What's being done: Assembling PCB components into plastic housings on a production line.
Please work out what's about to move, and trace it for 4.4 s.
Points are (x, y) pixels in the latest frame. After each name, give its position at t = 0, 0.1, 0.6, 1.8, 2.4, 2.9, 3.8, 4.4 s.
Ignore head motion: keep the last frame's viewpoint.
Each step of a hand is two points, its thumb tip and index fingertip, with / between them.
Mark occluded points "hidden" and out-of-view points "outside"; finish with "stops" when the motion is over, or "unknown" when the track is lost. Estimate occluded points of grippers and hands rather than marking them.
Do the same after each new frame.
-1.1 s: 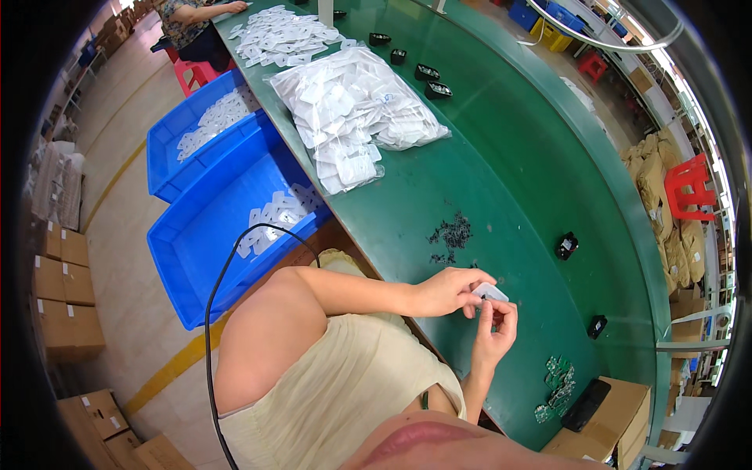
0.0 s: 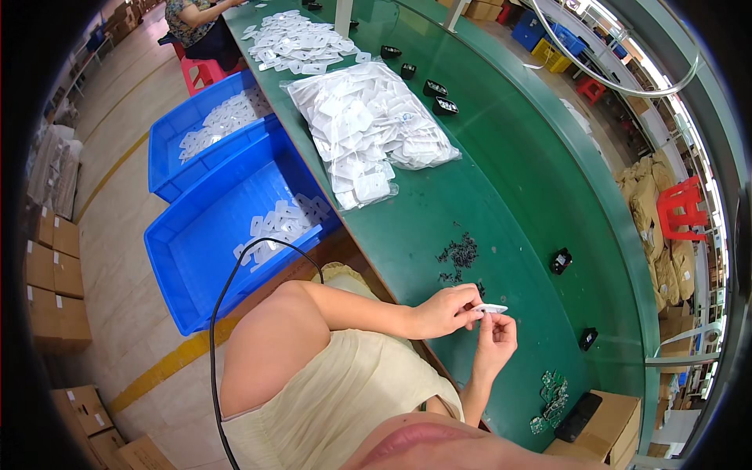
white plastic housing: (490, 309) (490, 310) (487, 316) (327, 164) hidden hidden hidden hidden
left hand: (478, 314)/(477, 311) (478, 315)/(476, 313) (476, 316)/(471, 314) (311, 165)/(324, 164) (279, 221)/(282, 221) (275, 220)/(274, 213) (452, 274)/(464, 245) (278, 184)/(283, 177)
right hand: (486, 313)/(490, 316) (485, 313)/(487, 317) (494, 316)/(504, 316) (474, 304)/(484, 297) (473, 315)/(484, 310) (475, 303)/(484, 302) (461, 308)/(474, 302) (473, 302)/(480, 304)

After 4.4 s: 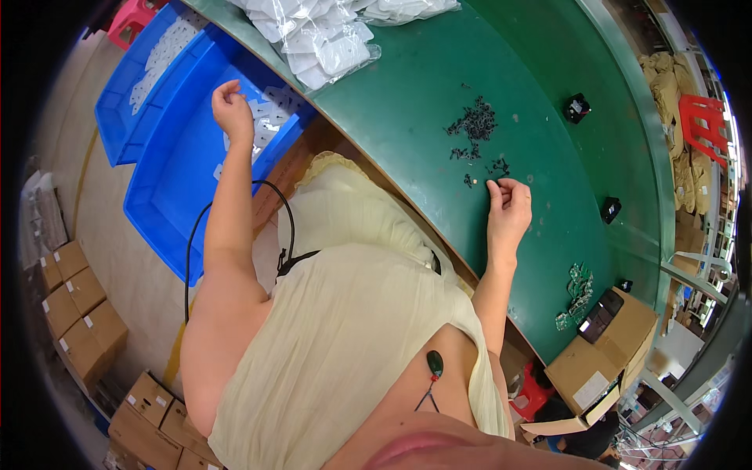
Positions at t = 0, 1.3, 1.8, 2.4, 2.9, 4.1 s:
small black component: hidden hidden (515, 194) (513, 194) (504, 196) (504, 211)
left hand: (238, 89)/(241, 79) (359, 16)/(376, 8) (383, 6)/outside (361, 44)/(373, 24) (351, 12)/outside (494, 208)/(500, 203)
right hand: (494, 183)/(502, 185) (516, 189)/(519, 189) (516, 199)/(518, 192) (513, 196)/(513, 199) (506, 196)/(506, 198) (507, 218)/(512, 218)

